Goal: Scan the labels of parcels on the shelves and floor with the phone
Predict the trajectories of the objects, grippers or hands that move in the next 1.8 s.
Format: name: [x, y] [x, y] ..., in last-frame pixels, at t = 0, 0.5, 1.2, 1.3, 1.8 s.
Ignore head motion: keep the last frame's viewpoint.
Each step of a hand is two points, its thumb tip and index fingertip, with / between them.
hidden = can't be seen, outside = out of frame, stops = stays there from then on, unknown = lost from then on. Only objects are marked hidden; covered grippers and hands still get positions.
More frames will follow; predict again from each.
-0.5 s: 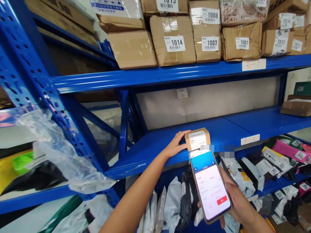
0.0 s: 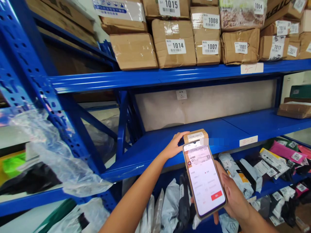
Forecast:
left hand: [189, 145]/[189, 133] [189, 144]/[190, 133] [182, 143]/[183, 128] [180, 142]/[182, 129] [179, 141]/[183, 129]
right hand: [218, 170]/[197, 162] [219, 175]/[198, 161] [198, 206]/[200, 165] stops

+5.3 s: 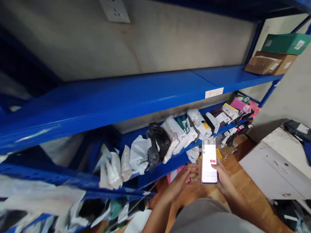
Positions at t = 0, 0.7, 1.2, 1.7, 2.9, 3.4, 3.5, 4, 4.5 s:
smartphone: [209, 162] [215, 162] [219, 162] [222, 163] [230, 152] [219, 158] [217, 161] [211, 158] [191, 169]
left hand: [193, 165]/[200, 164] [222, 161]/[210, 157] [217, 162]/[212, 157] [223, 168]/[213, 156] [237, 165]/[230, 153] [220, 159]/[215, 154] [212, 162]/[208, 156] [172, 140]/[174, 131] [160, 145]/[164, 147]

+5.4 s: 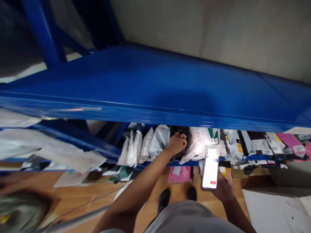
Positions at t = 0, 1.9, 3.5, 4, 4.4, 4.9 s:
smartphone: [211, 169] [187, 146] [182, 155] [178, 164] [185, 163] [204, 162]
black plastic mailer bag: [180, 140] hidden hidden hidden hidden [179, 132]
right hand: [227, 170]/[210, 165] [187, 149]/[186, 141] [185, 153]/[179, 154] [180, 170]/[180, 158] [187, 180]/[187, 154] [201, 178]/[207, 152]

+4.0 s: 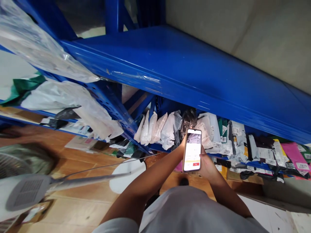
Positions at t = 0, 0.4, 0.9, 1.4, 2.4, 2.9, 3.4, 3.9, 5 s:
smartphone: [193, 150] [199, 151] [215, 154] [215, 155] [213, 154] [213, 154] [210, 154] [208, 146] [201, 143]
right hand: [196, 156]/[195, 145] [201, 166]/[200, 143] [211, 167]/[218, 147] [211, 169]/[219, 147] [209, 168]/[217, 145] [209, 166]/[217, 145] [204, 168]/[213, 145] [215, 149]/[205, 142] [207, 137]/[195, 140]

